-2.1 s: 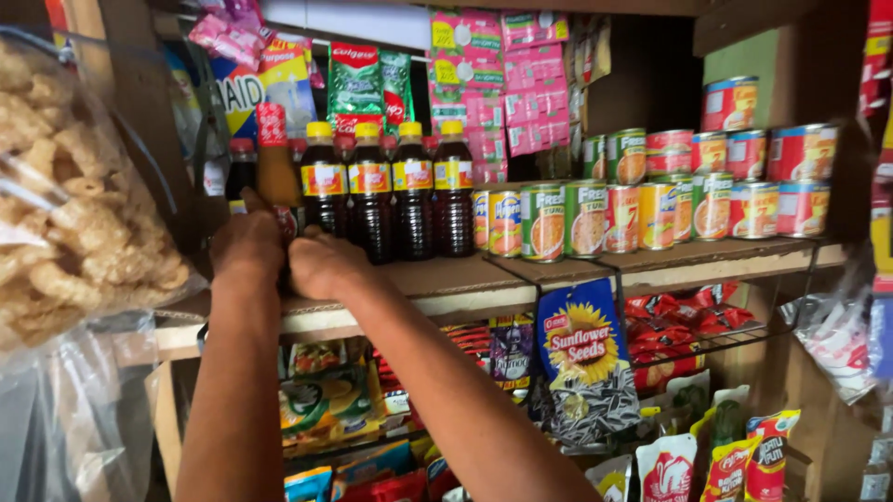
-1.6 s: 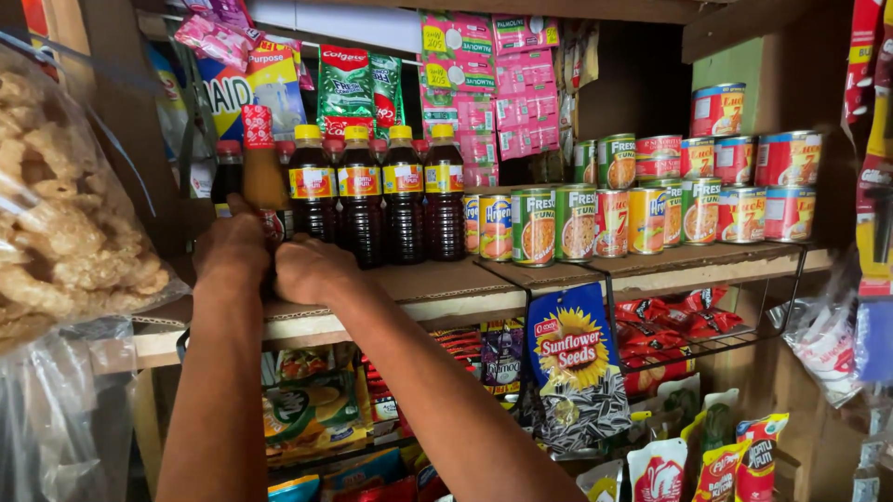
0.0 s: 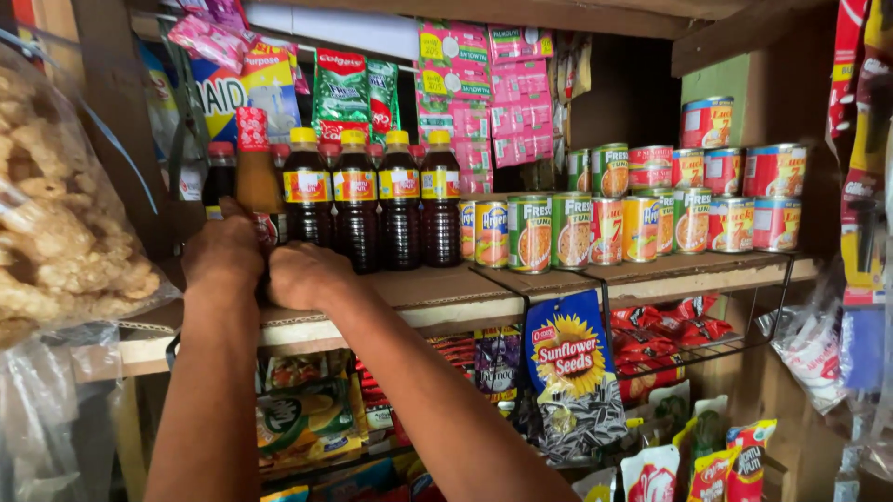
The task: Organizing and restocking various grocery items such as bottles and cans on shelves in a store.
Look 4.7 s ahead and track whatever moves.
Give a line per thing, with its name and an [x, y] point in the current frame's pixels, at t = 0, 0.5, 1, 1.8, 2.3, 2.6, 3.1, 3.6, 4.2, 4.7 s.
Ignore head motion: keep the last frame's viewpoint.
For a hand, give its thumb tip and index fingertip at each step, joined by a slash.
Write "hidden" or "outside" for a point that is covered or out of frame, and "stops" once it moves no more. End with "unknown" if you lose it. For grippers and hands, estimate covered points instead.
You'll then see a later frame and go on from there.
left hand: [243, 234]/[226, 209] [271, 314]/[273, 293] [607, 426]/[618, 412] outside outside outside outside outside outside outside
right hand: [275, 289]/[277, 282] [304, 263]/[302, 246] [618, 418]/[591, 398] outside outside outside outside outside outside outside

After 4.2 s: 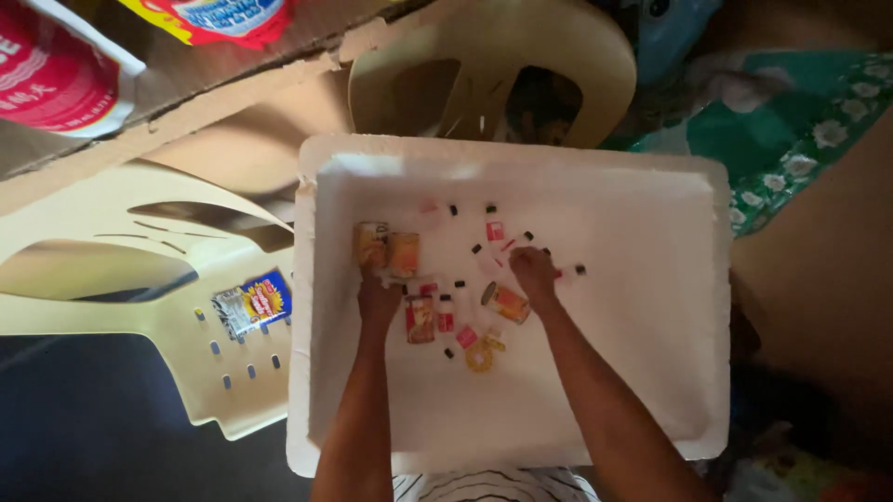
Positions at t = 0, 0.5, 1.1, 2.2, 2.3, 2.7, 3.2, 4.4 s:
yellow Argentina can: [507, 303] [476, 298] [428, 285] [414, 312] [409, 312] [384, 275] [337, 157] hidden
left hand: [398, 282]/[370, 254] [421, 296]/[420, 285] [445, 311]/[416, 265] [421, 324]/[395, 278] [411, 320]/[386, 275] [389, 280]/[363, 232] [341, 179]/[287, 102] unknown
right hand: [513, 255]/[514, 249] [476, 314]/[480, 276] [432, 275]/[431, 250] [425, 267]/[415, 281] [423, 258]/[410, 275] [398, 240]/[383, 229] [357, 125]/[356, 83] unknown

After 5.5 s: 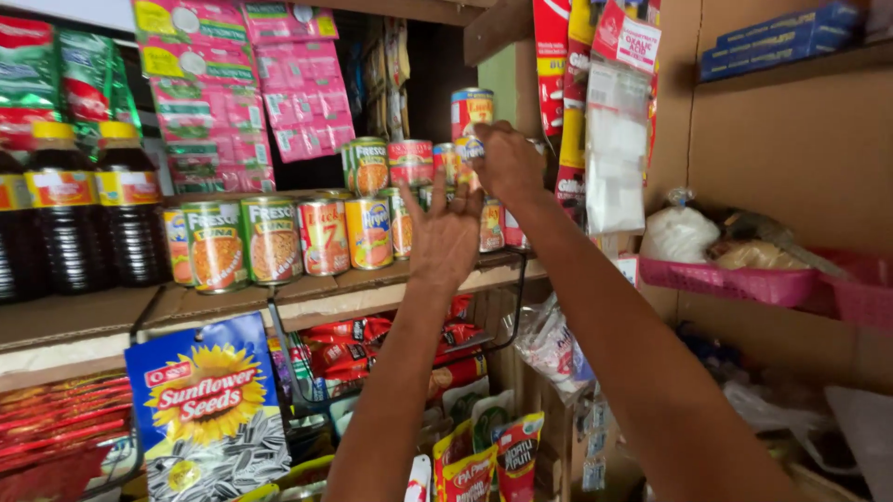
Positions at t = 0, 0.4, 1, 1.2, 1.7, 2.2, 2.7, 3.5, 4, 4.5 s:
left hand: [466, 217]/[471, 188] [467, 216]/[470, 187] [485, 234]/[488, 208] [519, 270]/[522, 247] outside/[603, 501] outside outside outside outside outside
right hand: [468, 163]/[474, 131] [472, 168]/[471, 131] [500, 195]/[497, 173] [540, 243]/[523, 228] outside/[604, 484] outside outside outside outside outside

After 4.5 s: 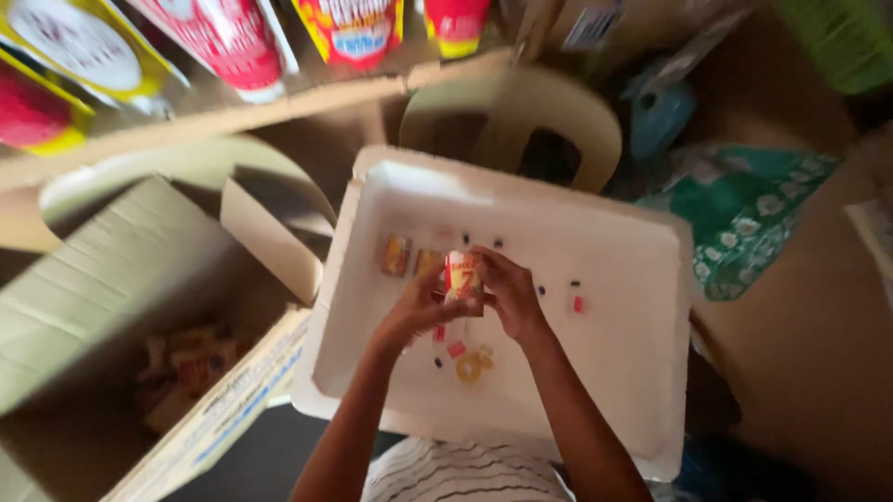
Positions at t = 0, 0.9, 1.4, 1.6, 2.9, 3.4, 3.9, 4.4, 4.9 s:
left hand: [473, 305]/[467, 263] [415, 30]/outside unknown
right hand: [484, 261]/[474, 250] [460, 20]/outside unknown

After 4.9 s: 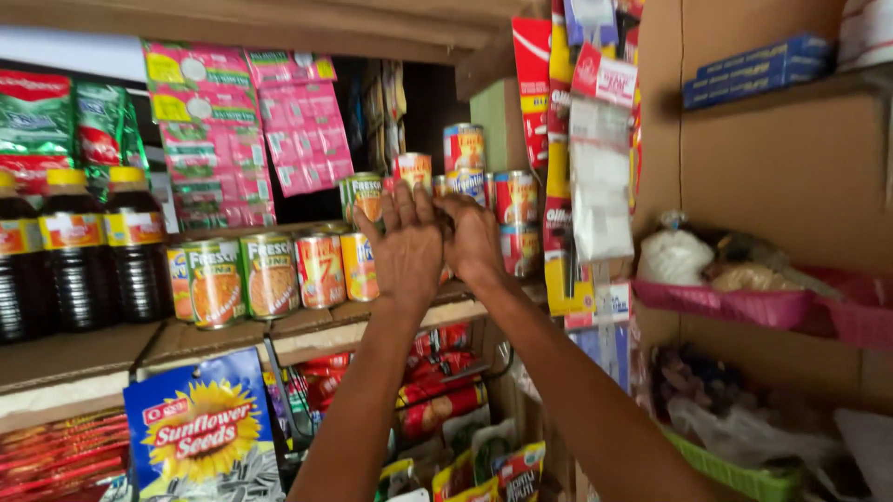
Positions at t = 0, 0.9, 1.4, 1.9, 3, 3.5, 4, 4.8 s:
left hand: [424, 225]/[412, 187] outside outside outside outside outside outside outside
right hand: [443, 220]/[435, 198] outside outside outside outside outside outside outside

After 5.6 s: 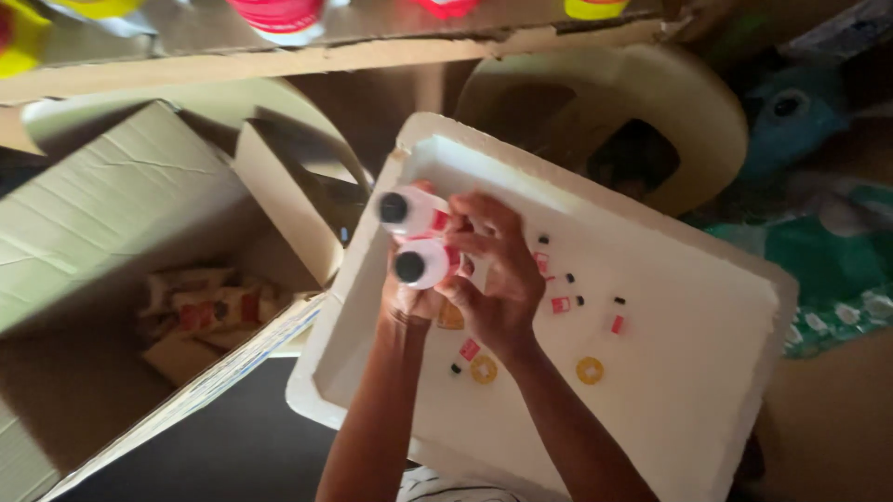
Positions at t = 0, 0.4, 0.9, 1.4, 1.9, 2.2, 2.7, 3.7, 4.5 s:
yellow Argentina can: [449, 314] [449, 314] [514, 283] [511, 290] [617, 334] hidden hidden hidden hidden
small clear bottle with pink label: [426, 262] [487, 284] [482, 271] [482, 271] hidden hidden hidden hidden hidden
small clear bottle with pink label: [416, 213] [481, 265] [456, 255] [456, 255] hidden hidden hidden hidden hidden
left hand: [404, 232]/[419, 193] [475, 268]/[467, 262] [459, 291]/[453, 283] [477, 301]/[469, 293] [503, 261]/[496, 233] [530, 223]/[520, 181] unknown
right hand: [439, 277]/[453, 241] [486, 294]/[500, 276] [485, 313]/[511, 292] [485, 305]/[489, 294] [519, 261]/[520, 240] [556, 210]/[543, 184] unknown

